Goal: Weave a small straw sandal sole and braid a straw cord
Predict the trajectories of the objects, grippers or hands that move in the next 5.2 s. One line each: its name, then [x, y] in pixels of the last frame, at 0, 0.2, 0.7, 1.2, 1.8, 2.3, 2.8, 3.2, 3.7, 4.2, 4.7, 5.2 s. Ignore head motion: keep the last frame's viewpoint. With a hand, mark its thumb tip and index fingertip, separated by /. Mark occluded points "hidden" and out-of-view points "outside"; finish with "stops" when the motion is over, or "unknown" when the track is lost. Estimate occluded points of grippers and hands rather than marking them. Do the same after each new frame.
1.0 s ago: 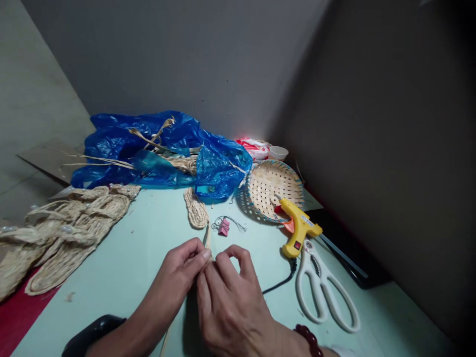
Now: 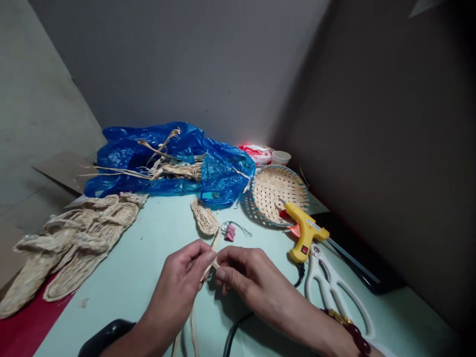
braided straw cord: [211, 262] [209, 262] [214, 256] [213, 257] [216, 258] [215, 261] [217, 260] [214, 269] [213, 271] [210, 265] [203, 269] [199, 260]
small woven straw sole: [205, 218] [205, 218] [205, 218] [205, 218] [205, 218] [205, 218] [205, 218] [205, 218] [205, 218] [205, 218] [186, 201] [208, 214]
left hand: [217, 248]/[212, 269] [220, 251]/[214, 270] [220, 260]/[218, 270] [216, 259]/[217, 262] [213, 279]/[228, 270] [210, 302]/[225, 280] [218, 252]/[218, 254] [227, 260]/[220, 271] [223, 257]/[212, 275] [218, 259]/[204, 278] [209, 254]/[199, 270] [208, 245]/[199, 261]
right hand: [217, 269]/[213, 279] [215, 261]/[216, 271] [220, 259]/[215, 268] [216, 258]/[215, 269] [220, 253]/[226, 264] [220, 252]/[226, 265] [220, 259]/[227, 266] [220, 265]/[218, 275] [230, 281]/[219, 280] [222, 274]/[221, 279] [192, 223]/[191, 206] [210, 219]/[212, 228]

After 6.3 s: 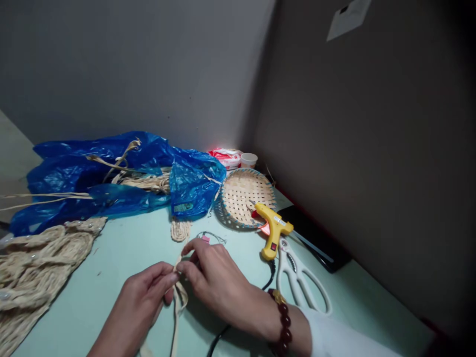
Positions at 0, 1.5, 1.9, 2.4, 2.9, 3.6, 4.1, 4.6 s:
braided straw cord: [178, 281] [175, 285] [175, 285] [177, 283] [180, 283] [180, 286] [172, 271] [169, 272]
pink binder clip with string: [205, 239] [197, 246] [212, 228] [192, 254] [189, 262] [185, 260] [175, 252] [172, 248]
left hand: [187, 269]/[173, 294] [179, 268]/[171, 290] [181, 268]/[172, 288] [182, 267]/[177, 282] [183, 266]/[182, 278] [183, 267]/[178, 288] [178, 260]/[167, 262] [172, 252]/[170, 264]
right hand: [183, 266]/[180, 264] [200, 255]/[200, 253] [213, 226]/[205, 218] [191, 261]/[195, 252] [195, 260]/[195, 257] [194, 254]/[190, 247] [176, 327]/[146, 309] [194, 321]/[196, 326]

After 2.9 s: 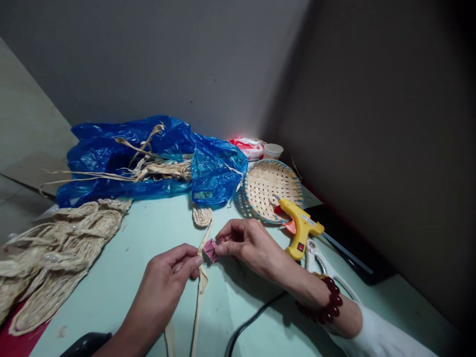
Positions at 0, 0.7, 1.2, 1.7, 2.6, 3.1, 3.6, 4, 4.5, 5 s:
braided straw cord: [202, 270] [201, 272] [193, 257] [192, 257] [205, 251] [211, 242] [211, 239] [212, 237] hidden hidden
pink binder clip with string: [210, 250] [207, 248] [197, 238] [193, 235] [207, 228] [211, 219] [210, 218] [211, 216] [215, 216] [217, 220]
left hand: [205, 254]/[203, 265] [205, 254]/[199, 274] [199, 247]/[188, 247] [195, 239]/[192, 250] [209, 233]/[206, 242] [214, 224]/[211, 235] [212, 221]/[210, 231] [213, 220]/[211, 229] unknown
right hand: [217, 250]/[217, 247] [216, 243]/[212, 235] [197, 310]/[170, 289] [217, 310]/[217, 314] [241, 210]/[238, 210] [238, 218]/[238, 232] [241, 213]/[244, 227] [225, 200]/[226, 206] [229, 207]/[233, 215] [228, 210]/[225, 211]

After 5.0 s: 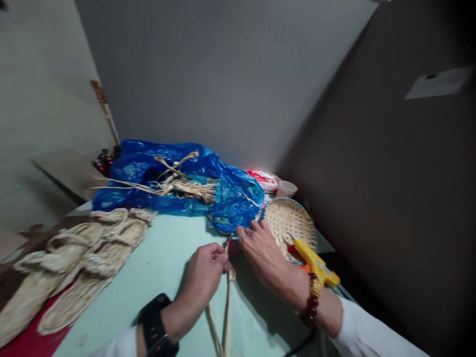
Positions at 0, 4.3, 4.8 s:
straw strand: hidden [125, 205] [130, 184]
right hand: [244, 239]/[240, 240] [150, 204]/[150, 196] [140, 191]/[142, 184]

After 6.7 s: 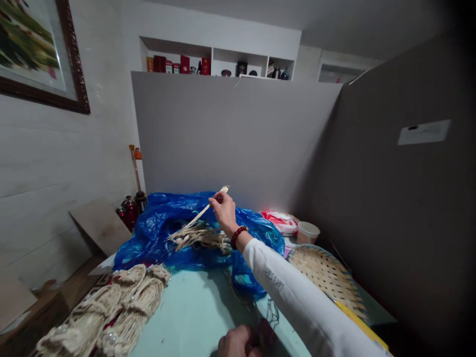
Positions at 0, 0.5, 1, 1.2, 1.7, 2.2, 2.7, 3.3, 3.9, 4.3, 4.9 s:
braided straw cord: hidden [261, 338] outside outside outside outside outside outside outside outside outside
straw strand: [202, 212] [238, 229] outside outside outside outside outside outside outside outside outside
straw strand with frayed end: [223, 191] [250, 193] [253, 291] [250, 298] [244, 314] [240, 313] [241, 314] [259, 318] [285, 302] outside [376, 326]
right hand: [206, 199]/[209, 196] [242, 203]/[238, 205] [284, 346]/outside [289, 354]/outside outside outside outside outside [319, 323]/[319, 340] outside outside

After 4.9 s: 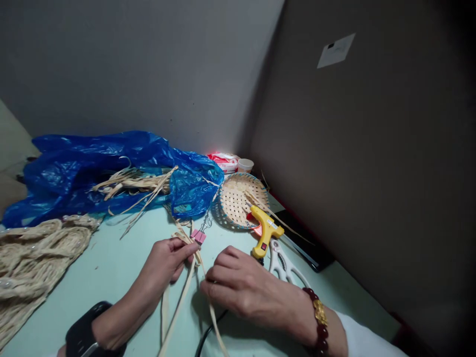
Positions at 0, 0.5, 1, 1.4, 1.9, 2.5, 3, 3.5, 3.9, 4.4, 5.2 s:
braided straw cord: [195, 259] [198, 255] [200, 256] [202, 258] [203, 255] [201, 253] [201, 253] [203, 253] [203, 254] [201, 253] [200, 260]
straw strand: [208, 296] [229, 217] [208, 250] [207, 268] [209, 263] [208, 251] [208, 251] [208, 251] [206, 253] [260, 276] [271, 318]
left hand: [203, 241]/[192, 257] [201, 242]/[199, 236] [204, 247]/[198, 247] [208, 245]/[202, 249] [209, 249]/[202, 246] [209, 250]/[202, 247] [209, 251]/[201, 249] [210, 251]/[203, 250] [209, 251]/[202, 253] [207, 251]/[202, 254] [207, 246]/[203, 252]
right hand: [209, 296]/[209, 299] [231, 219]/[229, 230] [214, 248]/[214, 269] [224, 287]/[217, 289] [216, 268]/[214, 274] [221, 260]/[209, 259] [226, 262]/[219, 264] [225, 264]/[215, 269] [218, 266]/[210, 273] [211, 272]/[200, 276] [190, 302]/[184, 268]

